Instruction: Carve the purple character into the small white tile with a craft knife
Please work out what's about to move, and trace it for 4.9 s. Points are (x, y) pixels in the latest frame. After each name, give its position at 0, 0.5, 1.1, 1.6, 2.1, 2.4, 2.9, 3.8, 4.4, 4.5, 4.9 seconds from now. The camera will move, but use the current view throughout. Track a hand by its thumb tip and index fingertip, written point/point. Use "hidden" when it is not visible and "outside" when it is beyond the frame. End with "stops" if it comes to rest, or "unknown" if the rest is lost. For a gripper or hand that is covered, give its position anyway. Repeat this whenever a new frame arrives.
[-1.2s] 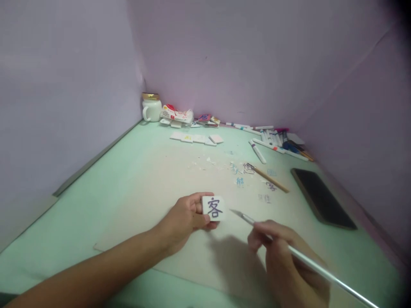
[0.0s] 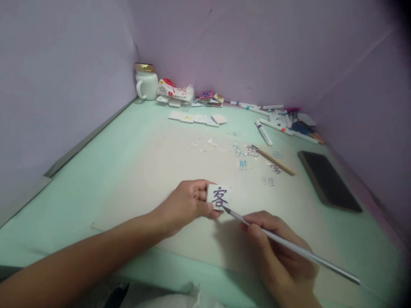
white tile with purple character: (218, 198) (219, 198) (220, 200) (220, 200) (221, 200) (221, 201) (220, 196) (227, 188) stops
silver craft knife: (290, 246) (287, 241) (286, 239) (288, 238) (292, 234) (289, 234) (311, 201) (268, 163) (269, 167) (270, 167) (270, 172)
left hand: (220, 212)/(225, 195) (221, 213)/(224, 195) (220, 213)/(224, 196) (220, 213)/(225, 197) (220, 214)/(225, 198) (222, 216)/(227, 198) (216, 204)/(216, 187) (222, 200)/(227, 179) (225, 196)/(228, 178) stops
right hand: (251, 223)/(241, 224) (251, 224)/(242, 227) (251, 221)/(243, 228) (250, 219)/(244, 223) (255, 217)/(249, 223) (253, 218)/(246, 225) (276, 195)/(269, 200) (253, 167)/(246, 175) (248, 171)/(243, 178) (247, 172)/(242, 179) (243, 177)/(242, 182)

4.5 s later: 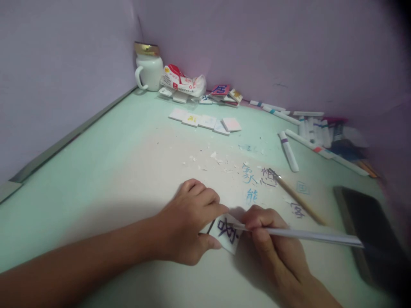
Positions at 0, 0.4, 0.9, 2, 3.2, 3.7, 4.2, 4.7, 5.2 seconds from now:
silver craft knife: (294, 234) (293, 243) (292, 233) (284, 229) (283, 259) (282, 257) (290, 262) (288, 259) (286, 258)
left hand: (217, 244)/(228, 218) (217, 242)/(227, 218) (217, 241)/(228, 218) (219, 242)/(226, 217) (220, 242)/(217, 214) (220, 241)/(217, 215) stops
right hand: (255, 227)/(246, 234) (248, 231)/(244, 240) (256, 228)/(248, 235) (249, 222)/(244, 233) (246, 241)/(251, 250) (246, 242)/(254, 249) (251, 241)/(256, 251) (247, 237)/(250, 247) (245, 238)/(249, 250)

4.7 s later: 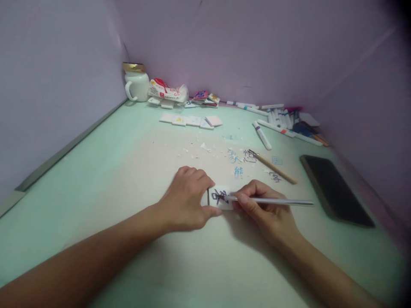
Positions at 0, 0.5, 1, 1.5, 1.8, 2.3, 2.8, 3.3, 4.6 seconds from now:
white tile with purple character: (220, 197) (220, 197) (220, 197) (221, 197) (221, 202) (223, 207) (225, 219) stops
silver craft knife: (266, 200) (264, 199) (263, 199) (271, 192) (273, 186) (295, 213) (307, 240) (303, 243) (280, 219)
left hand: (219, 211)/(213, 192) (219, 211)/(213, 193) (219, 211)/(213, 193) (222, 214)/(211, 193) (233, 228)/(204, 207) (217, 219)/(222, 199) (224, 234)/(221, 214) stops
right hand: (235, 193)/(240, 204) (234, 193)/(240, 205) (236, 192)/(243, 204) (248, 184)/(253, 196) (257, 180)/(256, 195) (266, 204)/(259, 216) (273, 232)/(264, 240) (264, 233)/(260, 244) (257, 214)/(258, 234)

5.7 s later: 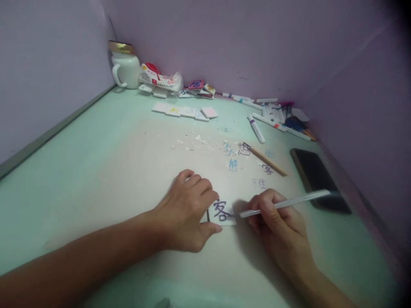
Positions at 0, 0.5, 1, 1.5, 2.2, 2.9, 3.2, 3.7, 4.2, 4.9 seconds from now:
silver craft knife: (280, 204) (273, 207) (286, 202) (295, 206) (281, 200) (282, 202) (280, 202) (271, 192) (273, 188) (278, 210)
left hand: (218, 225)/(218, 207) (217, 224)/(216, 207) (203, 208)/(229, 190) (210, 220)/(233, 191) (220, 226)/(228, 200) (223, 227)/(227, 199) (223, 227)/(226, 200) (224, 227)/(224, 201) (224, 228)/(223, 200) (215, 221)/(211, 197)
right hand: (260, 196)/(256, 214) (248, 202)/(247, 220) (269, 195)/(261, 209) (272, 198)/(263, 210) (253, 199)/(248, 206) (246, 202)/(243, 209) (244, 203)/(242, 209) (240, 192)/(238, 204) (252, 187)/(246, 201) (246, 202)/(243, 213)

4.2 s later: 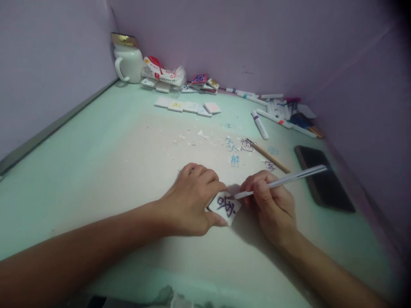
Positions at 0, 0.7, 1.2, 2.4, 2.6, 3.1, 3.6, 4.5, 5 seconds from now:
silver craft knife: (276, 183) (281, 205) (278, 206) (272, 200) (277, 202) (276, 202) (272, 196) (271, 198) (269, 196)
left hand: (224, 222)/(225, 195) (216, 215)/(212, 192) (219, 217)/(211, 193) (218, 216)/(211, 194) stops
right hand: (254, 182)/(248, 196) (248, 196)/(245, 208) (248, 197)/(244, 208) (246, 194)/(243, 207) (246, 193)/(243, 207) (245, 195)/(242, 207) (247, 189)/(244, 203) (245, 192)/(243, 206) (247, 190)/(245, 206)

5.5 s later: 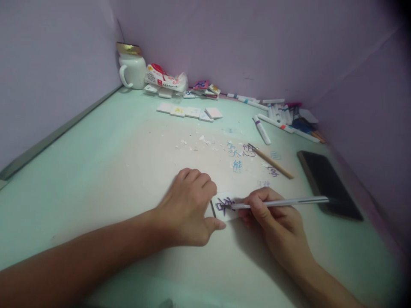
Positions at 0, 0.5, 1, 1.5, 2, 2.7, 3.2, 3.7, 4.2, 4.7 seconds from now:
white tile with purple character: (225, 206) (225, 206) (225, 205) (225, 206) (230, 204) (237, 201) (230, 207) (227, 209) (234, 197) (231, 205)
silver craft knife: (275, 203) (276, 204) (273, 203) (272, 200) (283, 201) (288, 222) (282, 230) (274, 237) (282, 211) (278, 211)
left hand: (222, 223)/(211, 203) (221, 223)/(212, 203) (221, 221)/(212, 203) (220, 221)/(211, 203) (221, 217)/(224, 198) (220, 200)/(223, 208) (215, 202)/(213, 211) (208, 206)/(206, 216) (210, 194)/(209, 204) (209, 184)/(202, 201)
right hand: (249, 197)/(247, 211) (248, 196)/(247, 212) (247, 195)/(248, 212) (248, 194)/(249, 211) (261, 185)/(255, 184) (246, 204)/(263, 208) (245, 211)/(265, 221) (240, 216)/(259, 231) (246, 198)/(264, 200) (243, 198)/(260, 203)

